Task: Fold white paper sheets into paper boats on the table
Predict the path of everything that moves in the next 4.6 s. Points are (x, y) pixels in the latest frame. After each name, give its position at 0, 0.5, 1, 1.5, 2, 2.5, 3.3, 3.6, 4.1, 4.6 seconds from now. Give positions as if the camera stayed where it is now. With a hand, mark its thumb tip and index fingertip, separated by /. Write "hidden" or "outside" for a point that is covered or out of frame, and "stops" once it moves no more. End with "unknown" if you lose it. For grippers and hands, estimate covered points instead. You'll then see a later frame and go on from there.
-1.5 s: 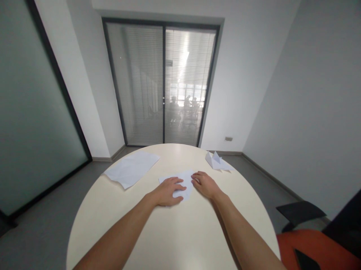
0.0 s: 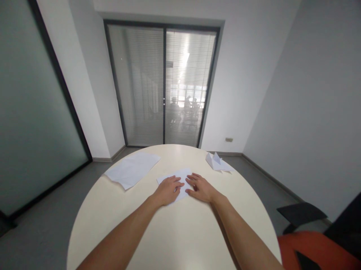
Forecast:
left hand: (180, 188)/(184, 185) (181, 191)/(183, 183) (183, 192)/(183, 186) (185, 199)/(184, 187) (183, 190)/(183, 187) (180, 184)/(180, 186) (177, 180)/(178, 178) (176, 178)/(178, 173) (175, 183)/(180, 173) (175, 183)/(180, 182)
right hand: (187, 191)/(185, 181) (190, 186)/(186, 184) (192, 184)/(187, 183) (192, 184)/(189, 186) (194, 187)/(190, 188) (194, 188)/(190, 184) (192, 183)/(190, 184) (192, 183)/(190, 184) (192, 185)/(188, 182) (189, 189)/(185, 188)

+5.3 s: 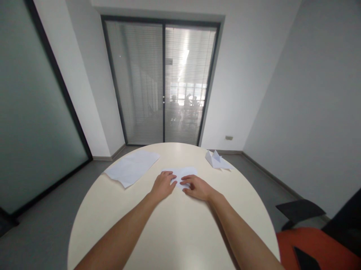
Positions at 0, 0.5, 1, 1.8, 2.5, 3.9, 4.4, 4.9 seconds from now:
partly folded white paper sheet: (181, 176) (181, 176) (180, 176) (180, 177) (181, 180) (185, 190) (182, 187) (182, 190)
left hand: (176, 181)/(176, 177) (175, 181)/(174, 178) (177, 182)/(177, 178) (181, 187)/(177, 178) (180, 187)/(179, 179) (173, 185)/(183, 184) (181, 187)/(182, 181) (178, 191)/(185, 187)
right hand: (185, 191)/(180, 184) (184, 191)/(180, 183) (184, 191)/(181, 180) (186, 187)/(182, 178) (187, 184)/(182, 180) (189, 188)/(183, 183) (188, 185)/(186, 178) (186, 187)/(179, 180)

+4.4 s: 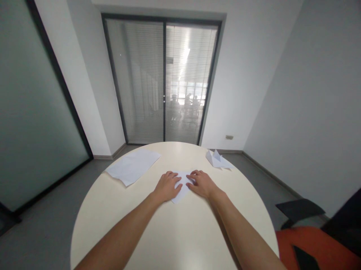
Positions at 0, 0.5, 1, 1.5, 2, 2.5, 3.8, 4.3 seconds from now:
left hand: (181, 185)/(182, 179) (179, 189)/(185, 185) (179, 192)/(185, 188) (179, 186)/(183, 183) (175, 180)/(178, 178) (179, 186)/(181, 178) (179, 190)/(185, 183) (180, 191)/(186, 186)
right hand: (188, 183)/(187, 177) (187, 186)/(180, 179) (190, 186)/(180, 178) (192, 181)/(184, 177) (194, 180)/(187, 178) (188, 189)/(187, 181) (187, 182)/(185, 180) (186, 186)/(181, 176)

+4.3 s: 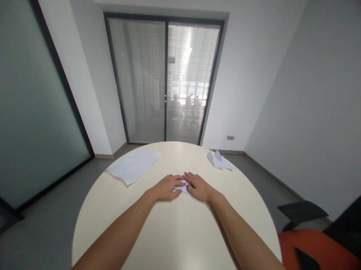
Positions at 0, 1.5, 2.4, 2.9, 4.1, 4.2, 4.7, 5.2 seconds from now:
partly folded white paper sheet: (184, 185) (185, 179) (185, 179) (185, 179) (185, 176) stops
left hand: (181, 192)/(187, 186) (180, 185)/(184, 181) (173, 176)/(175, 175) (173, 178)/(179, 177) (179, 183)/(181, 179) (179, 183)/(180, 180) (179, 183)/(181, 180) (177, 179)/(176, 181)
right hand: (187, 186)/(182, 176) (190, 182)/(186, 182) (200, 178)/(195, 175) (200, 180)/(193, 177) (182, 184)/(182, 174) (184, 182)/(186, 173) (191, 178)/(192, 171) (190, 181)/(190, 173)

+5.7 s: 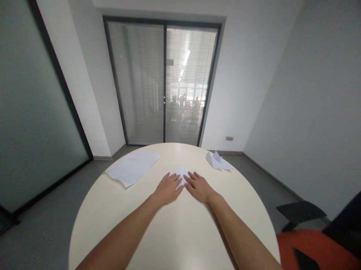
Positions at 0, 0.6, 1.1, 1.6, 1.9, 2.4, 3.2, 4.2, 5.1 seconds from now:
partly folded white paper sheet: (182, 177) (184, 178) (182, 178) (183, 179) (182, 179) (178, 180) (179, 185) (178, 183) (178, 179)
left hand: (183, 185)/(183, 179) (182, 188)/(183, 179) (182, 188)/(184, 181) (181, 188)/(181, 180) (180, 186)/(180, 179) (179, 184)/(177, 181) (178, 188)/(181, 181) (181, 192)/(182, 182) (182, 195)/(183, 182)
right hand: (185, 184)/(184, 176) (191, 180)/(193, 173) (187, 182)/(188, 174) (193, 177)/(191, 174) (192, 178)/(190, 177) (193, 180)/(189, 180) (192, 182)/(187, 178) (192, 184)/(185, 180) (191, 180)/(187, 179)

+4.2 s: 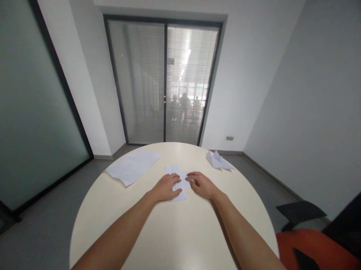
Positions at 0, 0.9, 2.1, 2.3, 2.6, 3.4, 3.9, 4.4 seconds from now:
partly folded white paper sheet: (178, 182) (178, 178) (181, 175) (181, 173) (183, 174) (184, 177) stops
left hand: (180, 191)/(182, 182) (182, 194)/(183, 181) (179, 185)/(182, 181) (177, 182)/(181, 180) (175, 181)/(181, 178) (177, 187)/(181, 183) (179, 183)/(181, 183) (181, 183)/(179, 179)
right hand: (192, 183)/(185, 179) (191, 179)/(186, 178) (192, 176)/(190, 177) (192, 176)/(189, 177) (190, 181)/(188, 175) (187, 185)/(188, 178) (184, 186)/(179, 179) (191, 180)/(187, 178)

